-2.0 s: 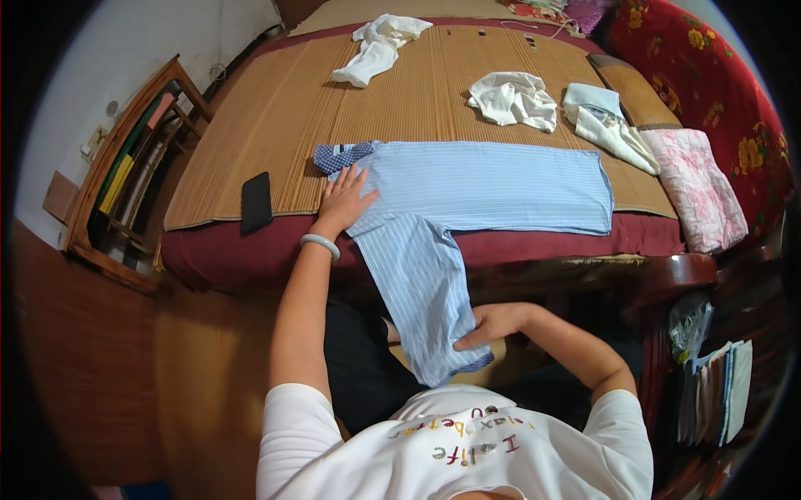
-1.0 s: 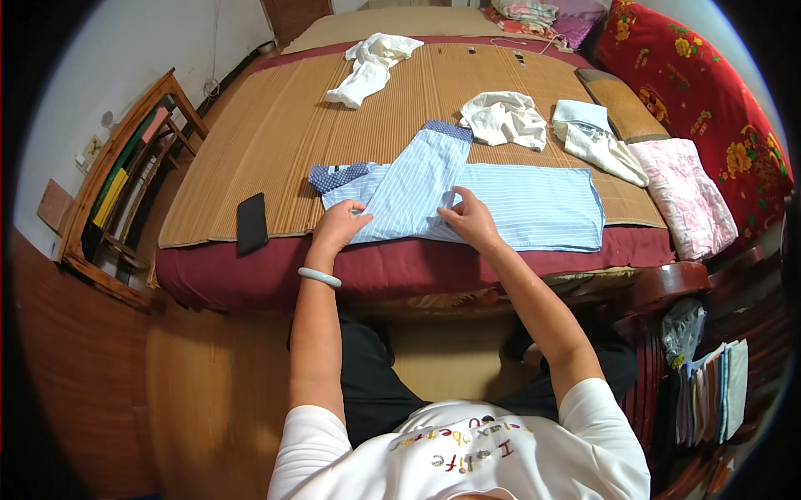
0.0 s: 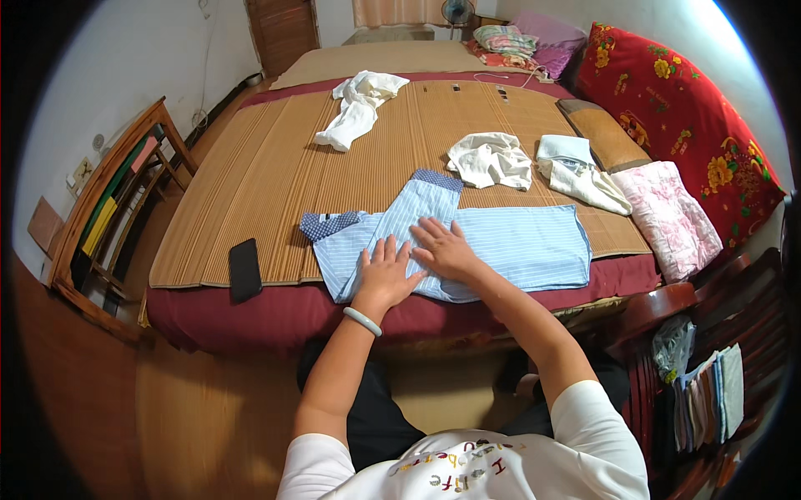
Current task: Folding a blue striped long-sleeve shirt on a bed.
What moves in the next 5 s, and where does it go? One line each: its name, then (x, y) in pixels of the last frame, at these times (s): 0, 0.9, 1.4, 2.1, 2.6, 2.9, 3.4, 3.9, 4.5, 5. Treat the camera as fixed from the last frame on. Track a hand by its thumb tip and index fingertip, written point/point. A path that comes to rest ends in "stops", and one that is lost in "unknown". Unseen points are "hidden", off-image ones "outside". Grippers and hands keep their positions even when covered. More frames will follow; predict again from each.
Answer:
left hand: (421, 275)/(404, 242) (446, 254)/(430, 224) (410, 211)/(409, 213) (390, 239)/(378, 220) (389, 238)/(379, 219) (413, 243)/(407, 221) (405, 251)/(392, 228) (377, 267)/(360, 242) (344, 281)/(335, 262) (289, 352)/(285, 340)
right hand: (416, 250)/(417, 225) (448, 190)/(463, 186) (431, 175)/(432, 165) (458, 240)/(454, 233) (413, 274)/(416, 243) (414, 273)/(418, 244) (450, 272)/(457, 243) (520, 260)/(531, 239) (536, 252)/(550, 234) (528, 252)/(542, 234)

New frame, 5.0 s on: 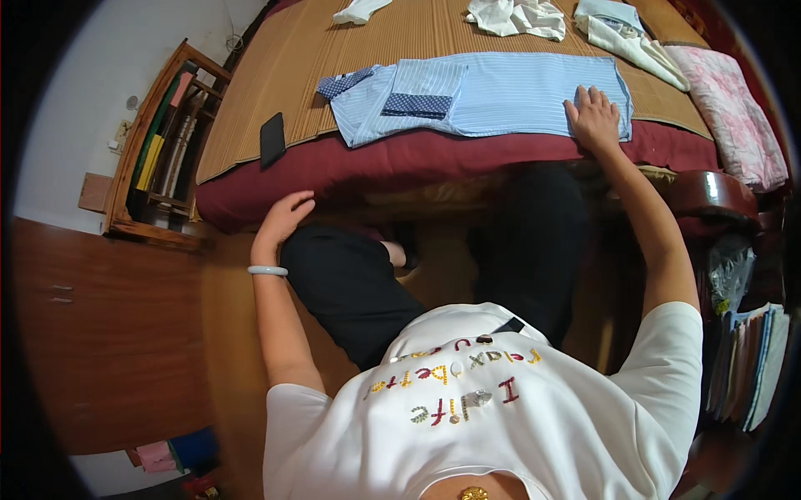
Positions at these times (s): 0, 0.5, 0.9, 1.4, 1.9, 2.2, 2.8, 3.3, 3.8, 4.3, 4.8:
left hand: (312, 203)/(312, 194) (300, 251)/(302, 255) (291, 252)/(293, 264) (329, 221)/(320, 231) (364, 202)/(355, 207) (368, 193)/(361, 200) (356, 198)/(347, 207) (337, 208)/(331, 219) (339, 210)/(342, 215) (358, 209)/(352, 212) (325, 242)/(319, 248)
right hand: (567, 105)/(583, 88) (570, 102)/(582, 88) (546, 102)/(546, 90) (511, 145)/(502, 168) (548, 147)/(537, 171) (638, 181)/(623, 192) (628, 174)/(612, 182) (521, 156)/(506, 149) (468, 146)/(463, 165) (428, 168)/(427, 183) (338, 172)/(323, 155)

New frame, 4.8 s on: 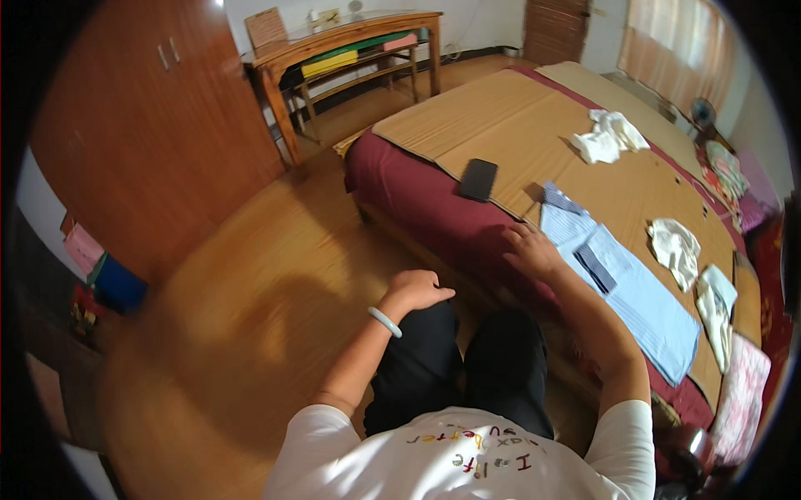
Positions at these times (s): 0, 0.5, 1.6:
left hand: (451, 294)/(433, 290) (401, 326)/(398, 314) (437, 381)/(428, 385)
right hand: (507, 258)/(506, 235) (514, 285)/(505, 248) (511, 304)/(505, 272)

